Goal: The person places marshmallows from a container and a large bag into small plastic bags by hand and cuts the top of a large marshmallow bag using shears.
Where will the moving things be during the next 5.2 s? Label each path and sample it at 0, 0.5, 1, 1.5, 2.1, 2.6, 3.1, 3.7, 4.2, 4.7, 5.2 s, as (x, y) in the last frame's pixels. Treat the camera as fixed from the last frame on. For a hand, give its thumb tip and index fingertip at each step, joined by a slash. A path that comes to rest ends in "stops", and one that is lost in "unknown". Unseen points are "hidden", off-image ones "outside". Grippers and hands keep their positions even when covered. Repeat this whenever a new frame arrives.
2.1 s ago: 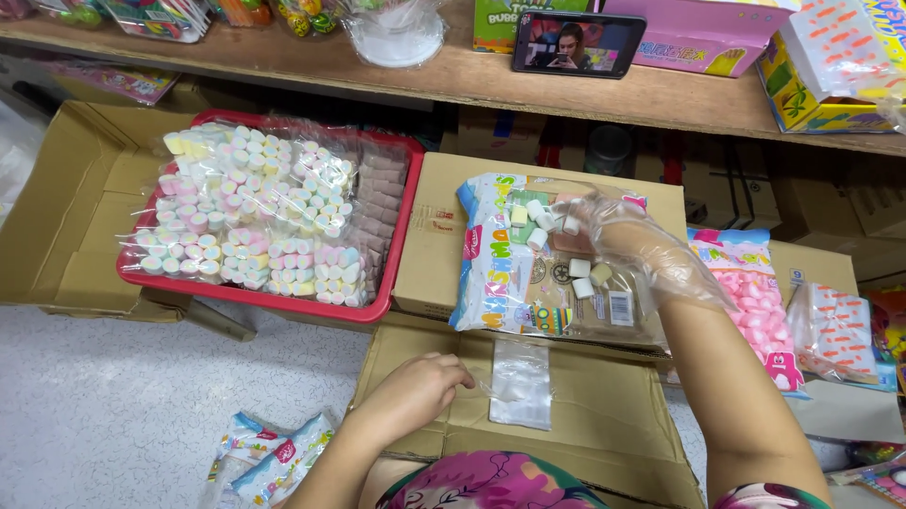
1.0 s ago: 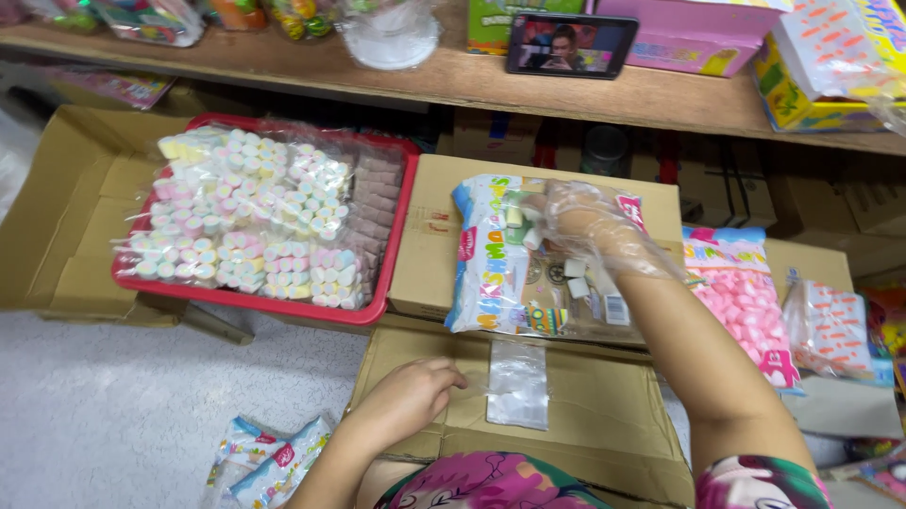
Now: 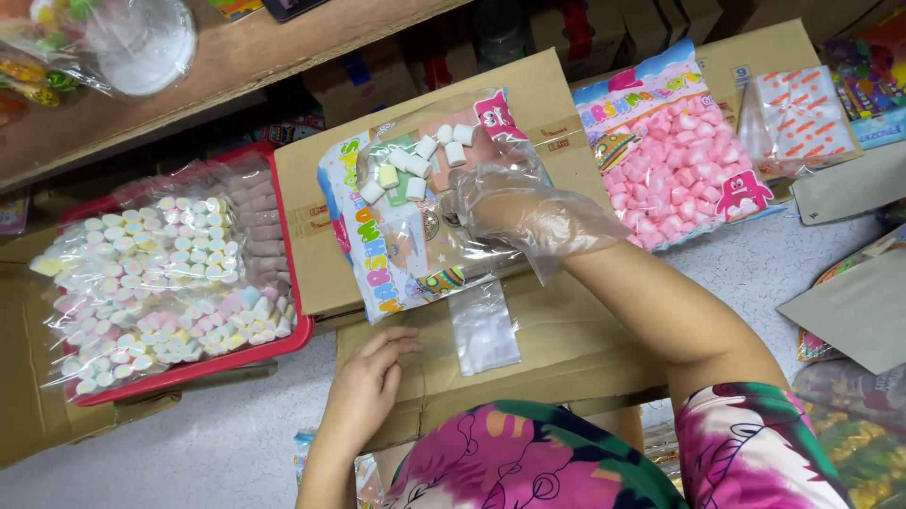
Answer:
small clear plastic bag: (428, 353) (453, 331) (452, 330) (450, 336) (447, 324) (423, 355) (433, 354) (433, 353) (434, 346) (437, 349) (444, 341)
bunch of white and yellow marshmallows: (475, 263) (468, 331) (483, 350) (465, 344) (450, 348) (437, 353) (441, 345) (451, 344) (431, 349) (443, 349) (444, 354)
left hand: (390, 367)/(422, 353) (442, 350)/(453, 337) (456, 356)/(458, 324) (459, 359)/(461, 326) (434, 361)/(444, 332) (428, 379)/(429, 339) (415, 358)/(423, 336) (431, 348)/(431, 328) (414, 348)/(424, 327) (417, 342)/(430, 320) (425, 327)/(445, 321)
right hand: (471, 207)/(459, 196) (463, 356)/(430, 340) (476, 344)/(460, 327) (480, 358)/(468, 325) (464, 354)/(480, 341) (461, 354)/(439, 327) (446, 366)/(427, 345) (416, 378)/(419, 374) (431, 358)/(434, 342) (433, 357)/(431, 332) (450, 356)/(438, 332)

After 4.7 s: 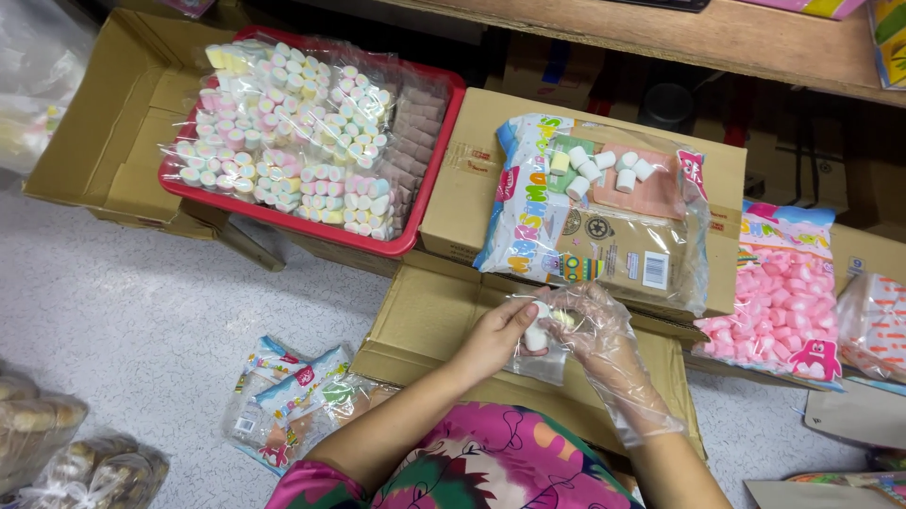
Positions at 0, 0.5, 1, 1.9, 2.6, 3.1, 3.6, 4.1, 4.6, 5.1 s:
bunch of white and yellow marshmallows: (542, 324) (531, 330) (532, 325) (544, 308) (540, 307) stops
left hand: (533, 304)/(545, 294) (537, 297)/(547, 304) (552, 309)/(554, 290) (528, 285)/(537, 284) (520, 281)/(532, 288) (539, 296)/(529, 280) (544, 302)/(537, 285) (549, 308)/(546, 292) (538, 298)/(538, 288) (547, 307)/(543, 291)
right hand: (547, 323)/(553, 302) (553, 332)/(549, 307) (541, 339)/(540, 317) (556, 317)/(554, 301) (556, 311)/(565, 278) (558, 305)/(566, 284) (551, 308)/(565, 296) (560, 307)/(560, 293) (550, 305)/(574, 321) (581, 292)/(586, 320)

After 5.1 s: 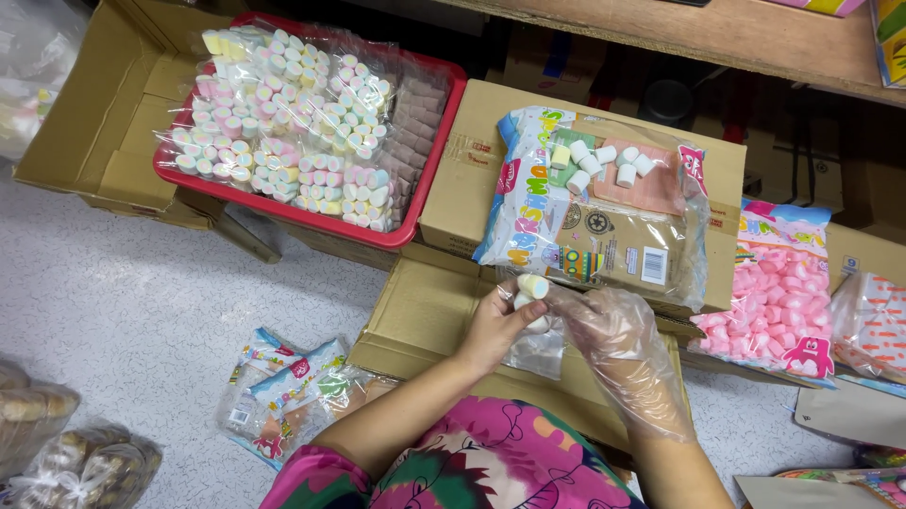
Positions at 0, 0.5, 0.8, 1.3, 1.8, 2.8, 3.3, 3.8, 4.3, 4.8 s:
small clear plastic bag: (541, 300) (540, 294) (542, 294) (529, 293) (539, 288) (505, 291) (465, 285) (492, 283) (490, 289) (502, 290)
bunch of white and yellow marshmallows: (532, 301) (533, 299) (534, 298) (520, 296) (528, 291) (494, 292) (459, 289) (484, 285) (486, 290) (493, 292)
white marshmallow: hidden hidden hidden hidden hidden hidden hidden (601, 194) (540, 261) (534, 265)
left hand: (545, 301)/(540, 284) (540, 288)/(538, 275) (531, 285)/(532, 278) (534, 284)/(527, 268) (545, 281)/(544, 258) (482, 262)/(503, 263) (438, 259)/(464, 262) (456, 253)/(482, 257) (461, 262)/(486, 261) (493, 276)/(506, 265)
right hand: (580, 284)/(585, 313) (555, 299)/(563, 305) (549, 284)/(559, 287) (537, 291)/(544, 286) (519, 302)/(523, 291) (596, 272)/(579, 264) (560, 189)/(595, 153) (576, 208)/(572, 192) (537, 256)/(531, 231) (533, 278)/(527, 247)

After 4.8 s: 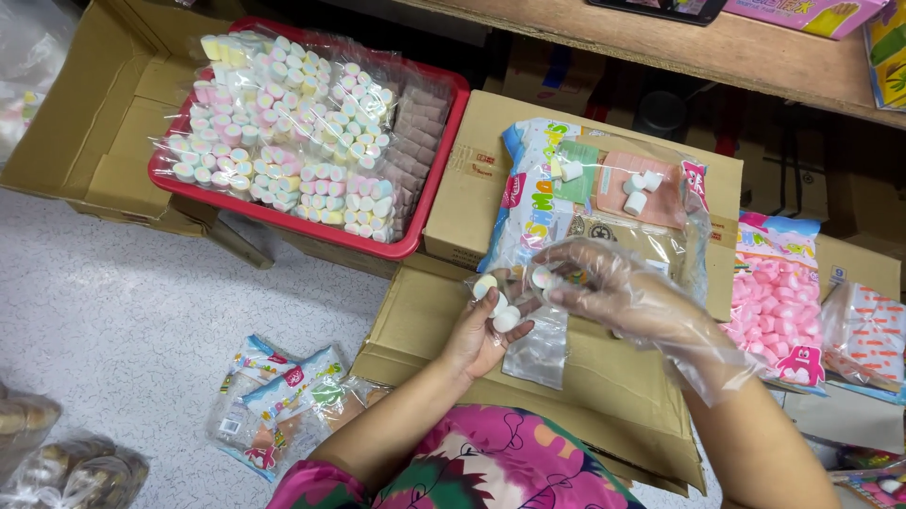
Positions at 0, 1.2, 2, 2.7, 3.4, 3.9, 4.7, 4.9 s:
white marshmallow: (636, 202) (636, 202) (636, 202) (636, 202) (636, 202) (616, 214) (574, 238) (560, 252)
white marshmallow: (544, 279) (615, 245) (615, 245) (615, 245) (615, 245) (615, 245) (597, 245) hidden
left hand: (497, 287)/(509, 275) (485, 292)/(511, 286) (477, 291)/(495, 297) (498, 292)/(508, 278) (474, 281)/(510, 287) (470, 278)/(503, 274) (470, 270)/(509, 270) (469, 273)/(513, 268)
right hand: (544, 293)/(536, 261) (622, 344)/(609, 332) (469, 337)/(399, 274) (569, 293)/(551, 299) (556, 271)/(552, 285) (627, 237)/(628, 219) (565, 244)/(560, 217) (556, 271)/(549, 244)

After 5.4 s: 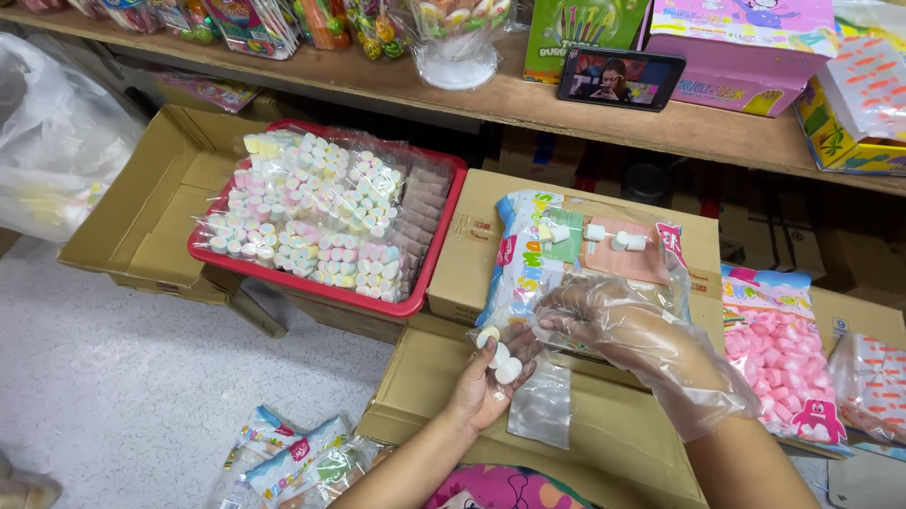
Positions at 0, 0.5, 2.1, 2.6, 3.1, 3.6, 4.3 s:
white marshmallow: (528, 325) (512, 346) hidden (519, 336) stops
white marshmallow: hidden hidden hidden (689, 303) (624, 315) (609, 325) (602, 331)
right hand: (548, 318)/(544, 306) (557, 316)/(555, 294) (462, 369)/(399, 343) (674, 326)/(689, 304) (619, 324)/(615, 307) (604, 332)/(602, 323) (597, 338)/(592, 323)

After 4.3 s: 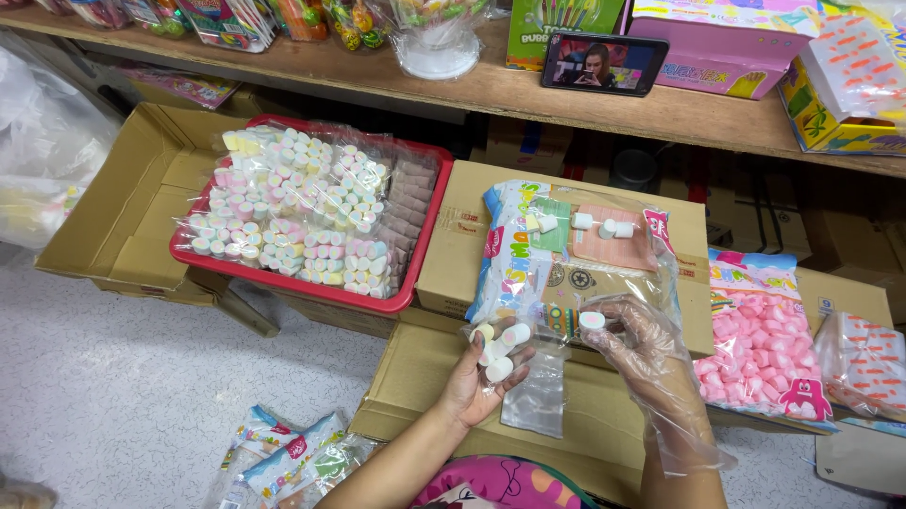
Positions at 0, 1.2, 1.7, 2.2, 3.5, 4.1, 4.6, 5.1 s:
small clear plastic bag: (505, 351) (525, 365) (522, 370) (517, 371) (531, 388) (529, 362) (520, 365) (527, 370)
bunch of white and yellow marshmallows: (493, 353) (505, 369) (501, 373) (495, 376) (512, 386) (507, 363) (501, 365) (509, 372)
white marshmallow: (515, 335) (536, 379) (529, 378) (525, 382) (543, 405) (544, 378) (536, 383) (545, 387)
white marshmallow: (592, 322) (545, 347) (513, 349) (508, 352) (525, 370) (524, 347) (519, 352) (532, 358)
left hand: (479, 335)/(512, 321) (514, 359)/(520, 338) (509, 362)/(517, 346) (500, 362)/(508, 347) (525, 371)/(525, 366) (523, 348)/(526, 341) (515, 348)/(522, 348) (529, 361)/(529, 357)
right hand: (587, 330)/(581, 315) (595, 362)/(583, 344) unknown

